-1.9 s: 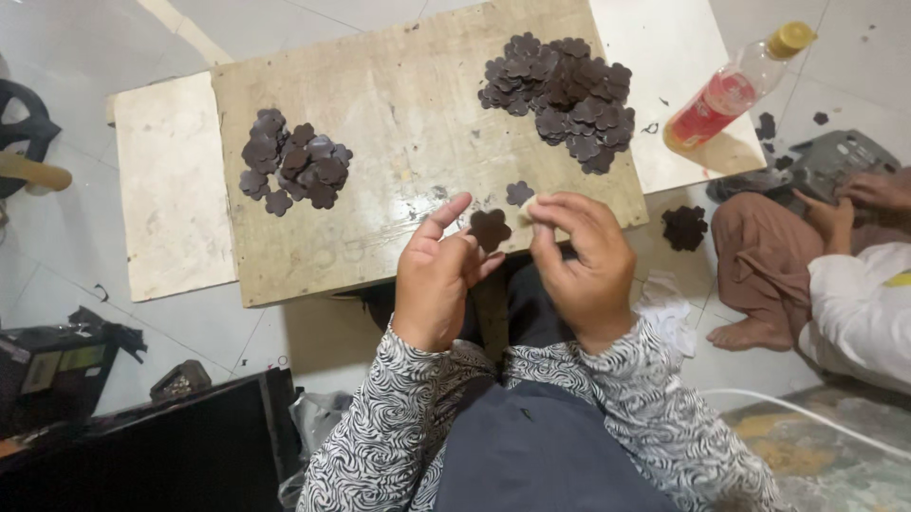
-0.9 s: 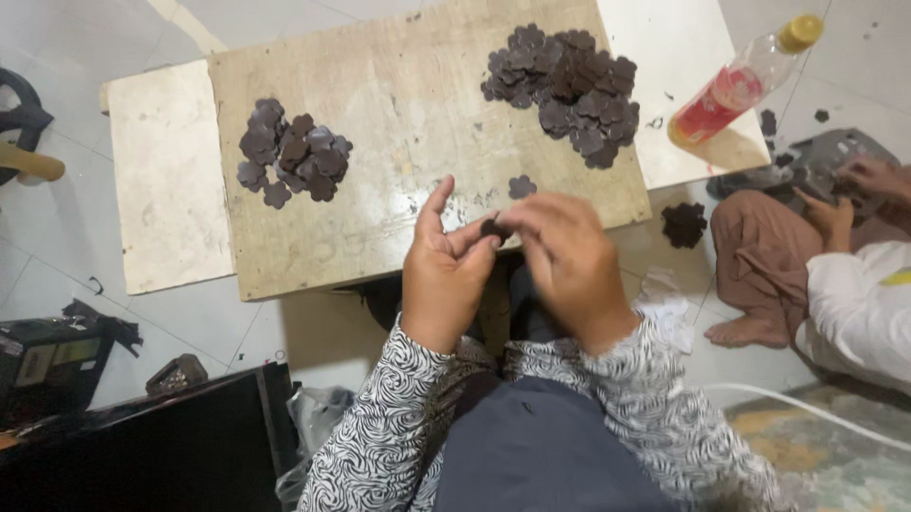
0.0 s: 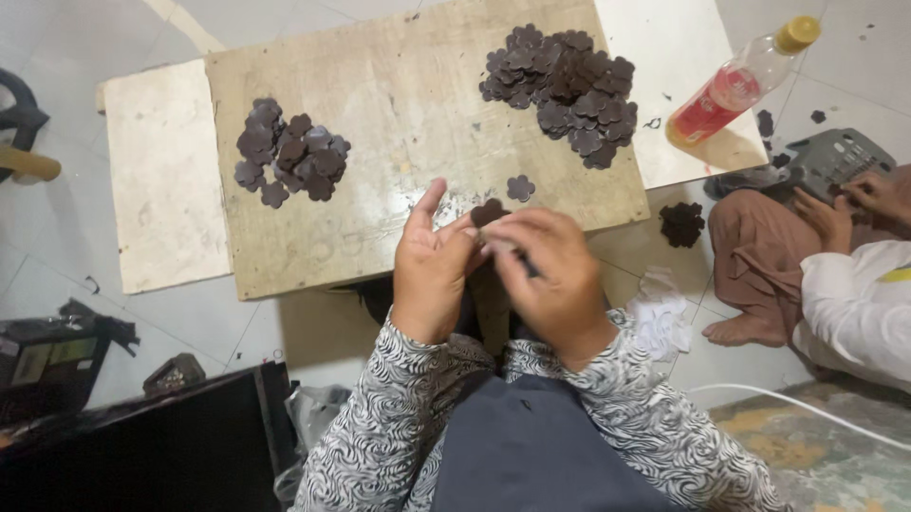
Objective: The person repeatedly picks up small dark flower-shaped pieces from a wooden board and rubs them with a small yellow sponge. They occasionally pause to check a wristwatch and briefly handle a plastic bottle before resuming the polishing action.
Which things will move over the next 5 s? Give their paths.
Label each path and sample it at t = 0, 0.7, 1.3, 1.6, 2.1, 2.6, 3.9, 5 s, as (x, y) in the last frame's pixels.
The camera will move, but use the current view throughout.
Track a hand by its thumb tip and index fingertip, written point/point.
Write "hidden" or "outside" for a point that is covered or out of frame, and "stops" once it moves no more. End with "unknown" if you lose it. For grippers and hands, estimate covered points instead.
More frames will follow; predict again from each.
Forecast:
small yellow sponge: (487, 238) (493, 222) (499, 218) (502, 216) (508, 212) (479, 241) (509, 225) (516, 230)
left hand: (468, 230)/(441, 183) (451, 223)/(485, 194) (480, 238)/(495, 211) (492, 240)/(509, 217) (481, 244)/(495, 212) (476, 233)/(505, 207) (482, 242)/(493, 218) (477, 244)/(491, 228)
right hand: (505, 245)/(499, 228) (496, 238)/(495, 223) (518, 219)/(511, 202) (502, 225)/(496, 209) (517, 210)/(516, 195) (506, 238)/(500, 224) (513, 216)/(505, 200) (520, 224)/(514, 208)

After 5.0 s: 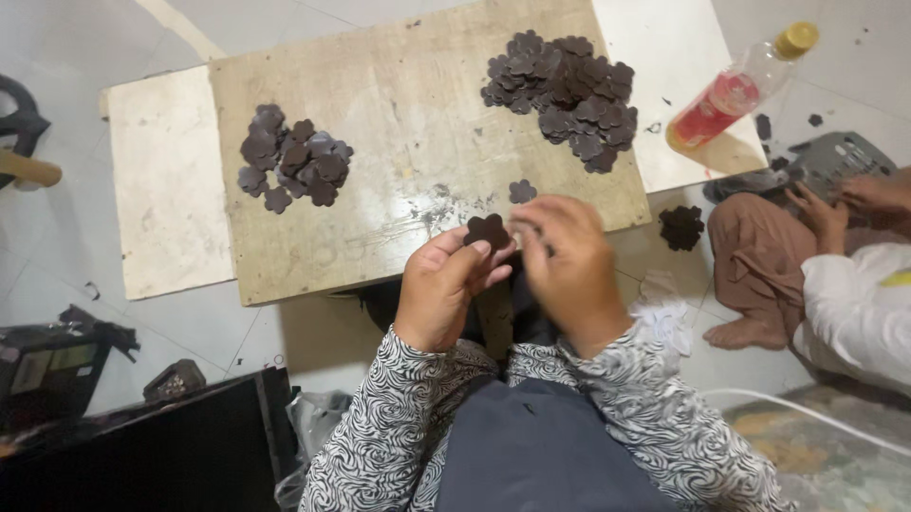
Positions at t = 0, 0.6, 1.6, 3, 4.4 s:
small yellow sponge: (518, 235) (539, 227) (566, 205) (550, 210) hidden
dark flower-shaped piece: (487, 233) (398, 198) (338, 200) stops
dark flower-shaped piece: (522, 192) (522, 192) (518, 196) (507, 224) (509, 239)
left hand: (479, 248)/(493, 232) (396, 191)/(402, 192) (533, 196)/(514, 184) (501, 229)/(511, 204) (517, 238)/(530, 215)
right hand: (522, 229)/(516, 213) (536, 229)/(539, 213) (567, 186)/(567, 175) (553, 213)/(552, 203) (530, 232)/(525, 216)

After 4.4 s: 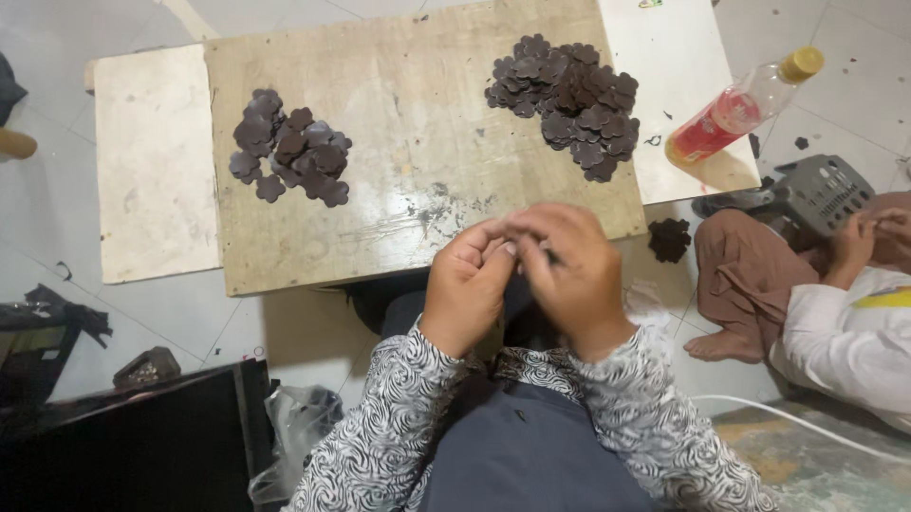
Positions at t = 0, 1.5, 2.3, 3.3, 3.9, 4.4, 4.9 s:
small yellow sponge: hidden (539, 206) (536, 214) hidden (510, 222) (529, 221) (500, 253)
dark flower-shaped piece: (510, 243) (505, 233) (497, 233) (488, 224) (492, 244) (493, 236) (484, 223)
left hand: (513, 242)/(528, 220) (498, 243)/(505, 217) (490, 244)/(501, 222) (462, 227)/(484, 209) (473, 242)/(493, 226) (473, 232)/(493, 218) (482, 240)/(495, 207)
right hand: (528, 237)/(524, 221) (546, 214)/(544, 198) (538, 219)/(540, 202) (483, 270)/(477, 256) (518, 225)/(512, 207) (535, 231)/(526, 213) (497, 267)/(494, 236)

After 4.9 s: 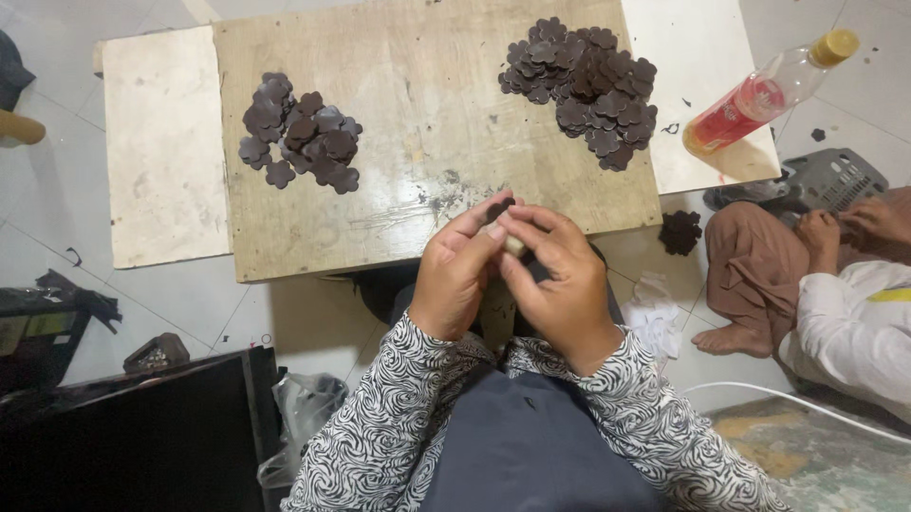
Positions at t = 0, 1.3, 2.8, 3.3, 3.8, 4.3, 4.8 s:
small yellow sponge: (512, 242) (499, 228) (525, 217) (526, 237) (512, 254) (515, 244) (517, 232)
dark flower-shaped piece: (498, 210) (497, 215) (509, 225) (506, 240) (502, 224) (504, 230) (506, 237)
left hand: (494, 229)/(507, 195) (494, 225)/(508, 200) (502, 237)/(516, 211) (515, 242)/(516, 235) (504, 226)/(509, 215) (506, 239)/(521, 223) (507, 243)/(528, 218)
right hand: (510, 256)/(507, 225) (516, 238)/(515, 222) (540, 223)/(540, 209) (543, 243)/(537, 226) (524, 242)/(516, 234) (514, 234)/(511, 218) (525, 234)/(518, 215)

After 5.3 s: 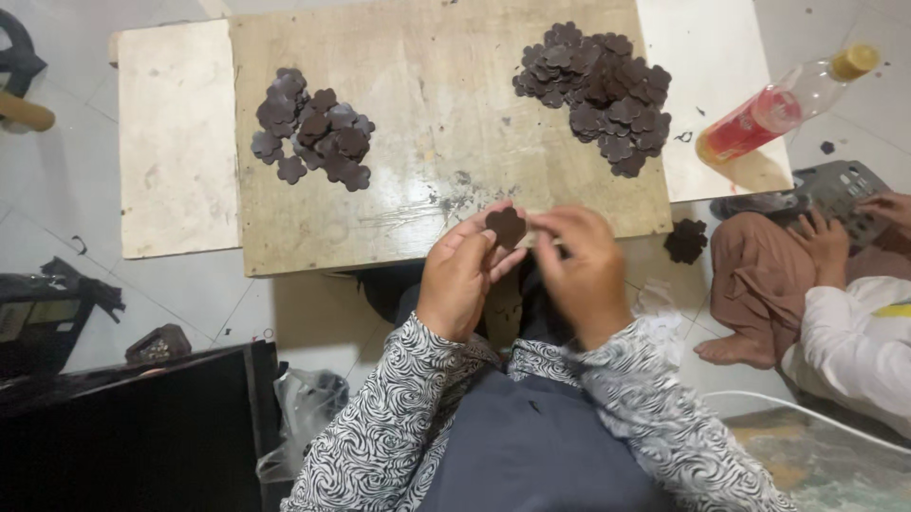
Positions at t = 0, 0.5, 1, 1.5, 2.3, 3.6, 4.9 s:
small yellow sponge: (530, 223) (544, 216) (529, 229) (519, 226) (536, 222) (506, 196) (502, 197)
left hand: (485, 236)/(505, 209) (496, 242)/(515, 219) (513, 246)/(527, 233) (512, 241)/(527, 221) (430, 211)/(403, 188) (582, 299)/(575, 265) (571, 314)/(583, 282)
right hand: (540, 231)/(536, 214) (554, 228)/(551, 212) (529, 234)/(534, 215) (539, 250)/(533, 234) (542, 216)/(545, 207) (504, 202)/(509, 187) (496, 206)/(499, 192)

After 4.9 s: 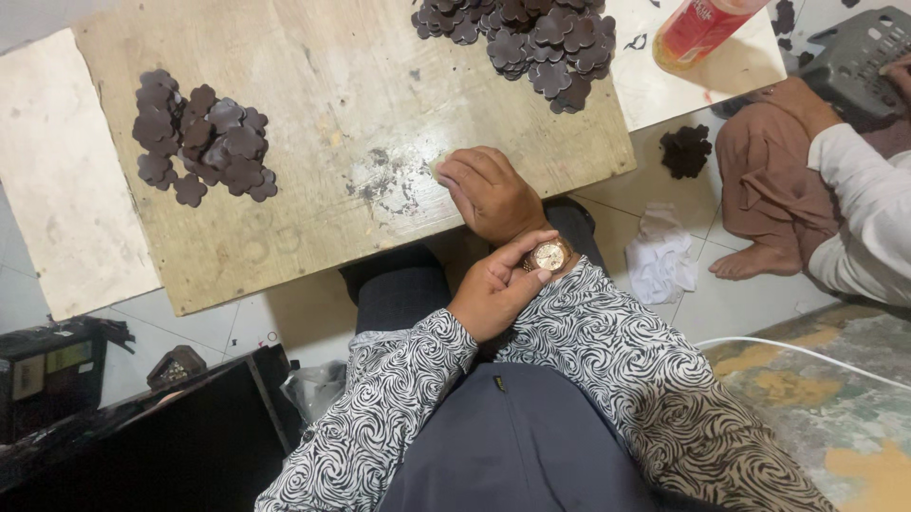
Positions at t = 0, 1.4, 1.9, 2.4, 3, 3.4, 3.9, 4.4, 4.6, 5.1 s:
small yellow sponge: (440, 165) (440, 162) (448, 160) (459, 156) (422, 186) (392, 210) (419, 201) (443, 193) (428, 211) (401, 223)
dark flower-shaped piece: hidden hidden (465, 149) (442, 184) (433, 189) (427, 193) (418, 197) (438, 220) (417, 207) (414, 195)
left hand: (546, 277)/(556, 237) (560, 88)/(522, 66) (446, 123)/(453, 125) (435, 185)/(454, 169) (405, 228)/(423, 184) (415, 228)/(433, 185) (418, 225)/(444, 188) (422, 233)/(442, 203) (412, 216)/(433, 183) (405, 215)/(424, 187)
right hand: (436, 176)/(433, 160) (463, 159)/(468, 128) (459, 146)/(462, 123) (477, 186)/(486, 156) (402, 240)/(375, 220) (425, 236)/(405, 219) (432, 238)/(400, 216) (451, 188)/(439, 173) (455, 220)/(451, 201) (435, 239)/(426, 221)

